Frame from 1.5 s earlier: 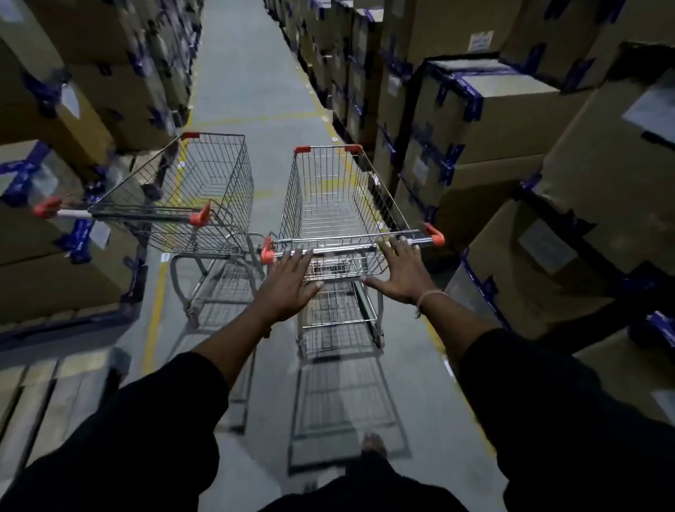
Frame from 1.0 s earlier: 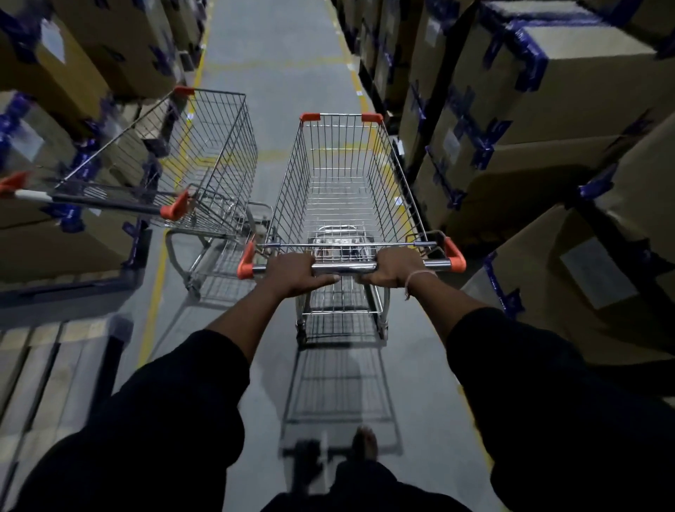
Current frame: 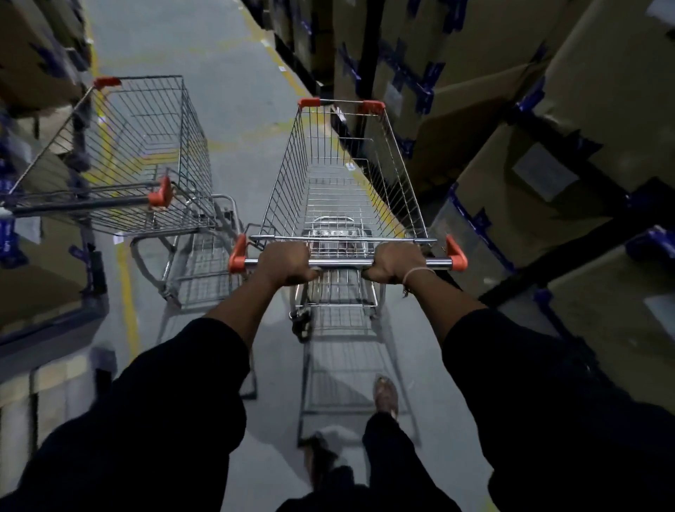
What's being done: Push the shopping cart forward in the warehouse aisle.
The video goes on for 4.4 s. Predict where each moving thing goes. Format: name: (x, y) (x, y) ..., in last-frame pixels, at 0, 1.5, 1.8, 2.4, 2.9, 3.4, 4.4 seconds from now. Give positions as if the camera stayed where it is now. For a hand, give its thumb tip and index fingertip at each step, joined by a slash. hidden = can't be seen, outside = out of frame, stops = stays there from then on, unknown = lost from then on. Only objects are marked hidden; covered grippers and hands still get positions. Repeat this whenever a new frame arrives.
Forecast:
wire shopping cart with two orange front corners: (340, 192) (460, 475) outside outside outside hidden hidden
left hand: (319, 270)/(297, 265) (364, 498)/(341, 473) outside/(332, 502) outside outside outside unknown
right hand: (361, 270)/(387, 273) outside outside outside outside outside unknown

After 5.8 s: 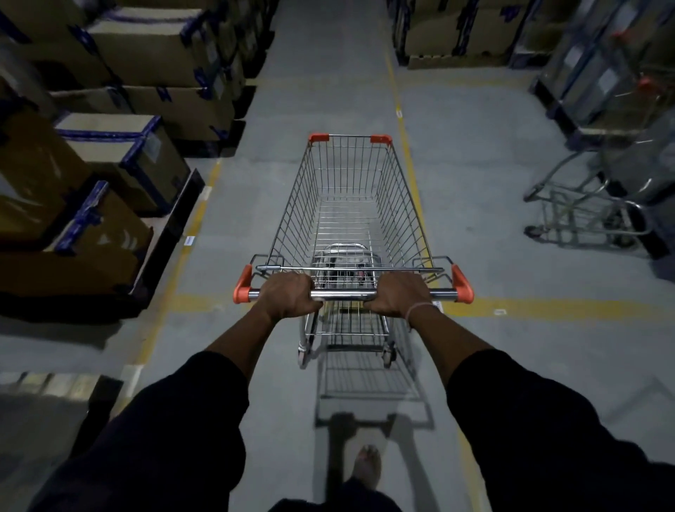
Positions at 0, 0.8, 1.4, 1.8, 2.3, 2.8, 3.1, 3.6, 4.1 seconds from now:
wire shopping cart with two orange front corners: (348, 220) (355, 91) (365, 40) (374, 11) outside outside outside outside outside
left hand: (322, 298)/(302, 296) (342, 157)/(327, 161) (358, 93)/(336, 101) (369, 58)/(348, 71) (367, 35)/(349, 46) (362, 5)/(346, 18) (362, 1)/(346, 12) outside outside
right hand: (362, 304)/(385, 300) (357, 155)/(386, 160) (371, 88)/(396, 99) (379, 56)/(400, 66) (377, 29)/(395, 39) (368, 8)/(385, 17) outside/(384, 6) outside outside

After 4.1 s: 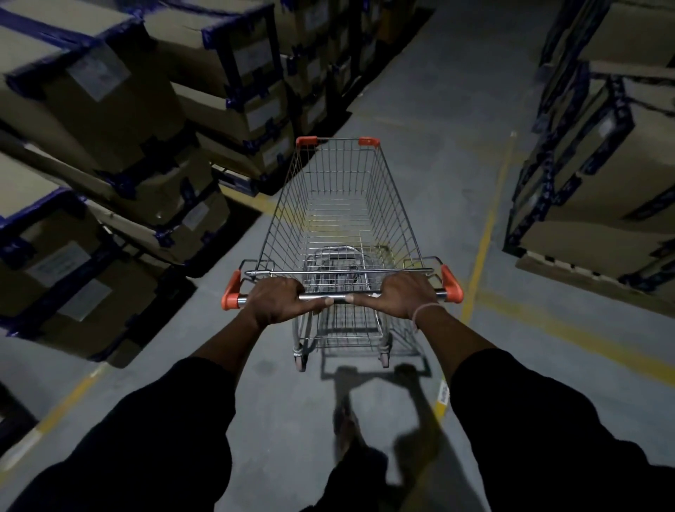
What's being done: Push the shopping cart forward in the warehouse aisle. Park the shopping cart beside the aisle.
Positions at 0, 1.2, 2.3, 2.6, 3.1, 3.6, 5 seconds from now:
wire shopping cart with two orange front corners: (339, 223) (310, 119) (295, 104) (301, 105) (299, 115) (299, 137) hidden
left hand: (328, 302)/(288, 307) (335, 184)/(308, 208) (327, 158)/(311, 187) (330, 162)/(314, 188) (325, 176)/(300, 177) (296, 266)/(251, 273) unknown
right hand: (349, 300)/(393, 304) (348, 170)/(371, 168) (333, 146)/(347, 137) (337, 149)/(350, 139) (332, 156)/(330, 152) (297, 225)/(257, 207) unknown

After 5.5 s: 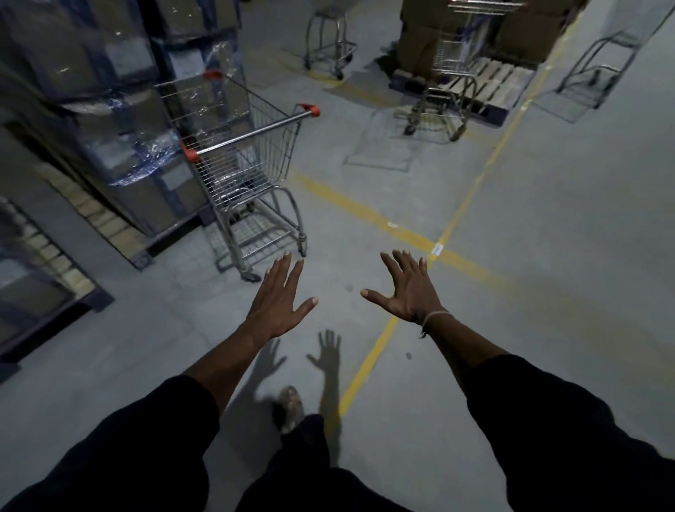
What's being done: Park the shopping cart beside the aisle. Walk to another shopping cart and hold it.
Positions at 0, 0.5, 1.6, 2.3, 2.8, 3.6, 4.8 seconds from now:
wire shopping cart with one orange front corner: (241, 158) (241, 158) (229, 145) (242, 148) (276, 151) (366, 190) (512, 313)
left hand: (314, 297)/(297, 260) (257, 200)/(241, 171) (256, 142)/(240, 151) (242, 154)/(225, 165) (251, 160)/(231, 176) (315, 226)/(304, 222) (392, 312)/(390, 293)
right hand: (365, 289)/(384, 253) (283, 194)/(302, 169) (264, 136)/(283, 135) (254, 156)/(276, 149) (259, 172)/(286, 168) (330, 231)/(362, 239) (398, 332)/(418, 373)

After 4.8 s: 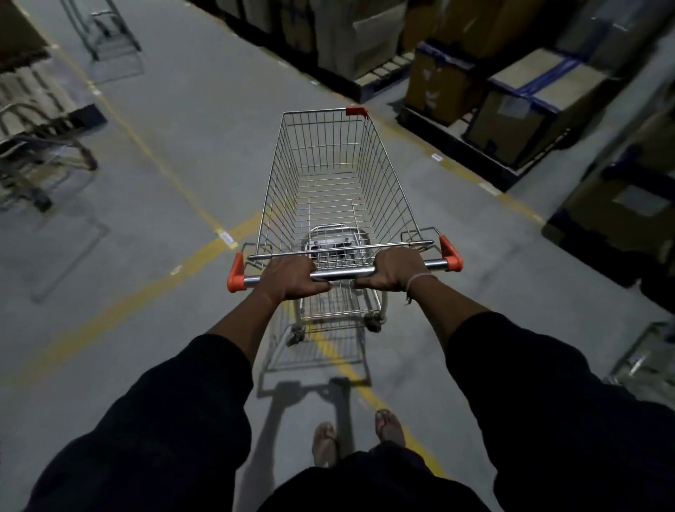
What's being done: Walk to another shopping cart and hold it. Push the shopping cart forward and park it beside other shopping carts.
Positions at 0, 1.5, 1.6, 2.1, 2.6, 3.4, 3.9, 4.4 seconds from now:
wire shopping cart with one orange front corner: (332, 198) (674, 212) outside outside outside outside outside outside
left hand: (330, 284)/(306, 281) (567, 279)/(543, 264) (581, 278)/(556, 263) (658, 265)/(628, 248) outside outside outside outside
right hand: (352, 284)/(387, 280) (595, 294)/(631, 317) (611, 294)/(644, 317) outside outside outside outside outside

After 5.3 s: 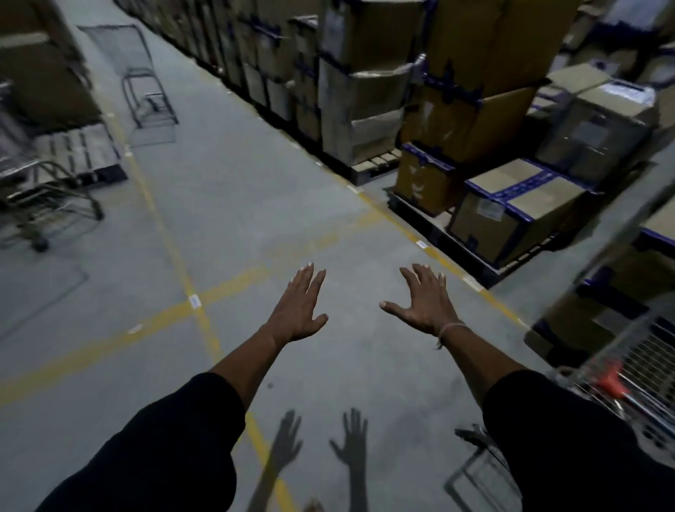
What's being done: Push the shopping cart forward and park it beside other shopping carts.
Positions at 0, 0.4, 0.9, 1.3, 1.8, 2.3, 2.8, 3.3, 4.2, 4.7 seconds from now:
wire shopping cart with two orange front corners: (32, 179) (32, 179) (32, 179) (32, 179) (32, 179) (32, 179) (32, 179) (32, 179) outside outside
left hand: (327, 313)/(320, 270) (229, 291)/(214, 254) (164, 230)/(143, 204) (121, 208)/(93, 186) (56, 175)/(33, 161) (23, 153)/(4, 140) outside outside outside outside
right hand: (383, 302)/(403, 268) (279, 265)/(299, 238) (213, 197)/(230, 187) (155, 166)/(168, 159) (88, 149)/(101, 139) (50, 129)/(64, 123) (13, 100)/(24, 95) outside outside outside

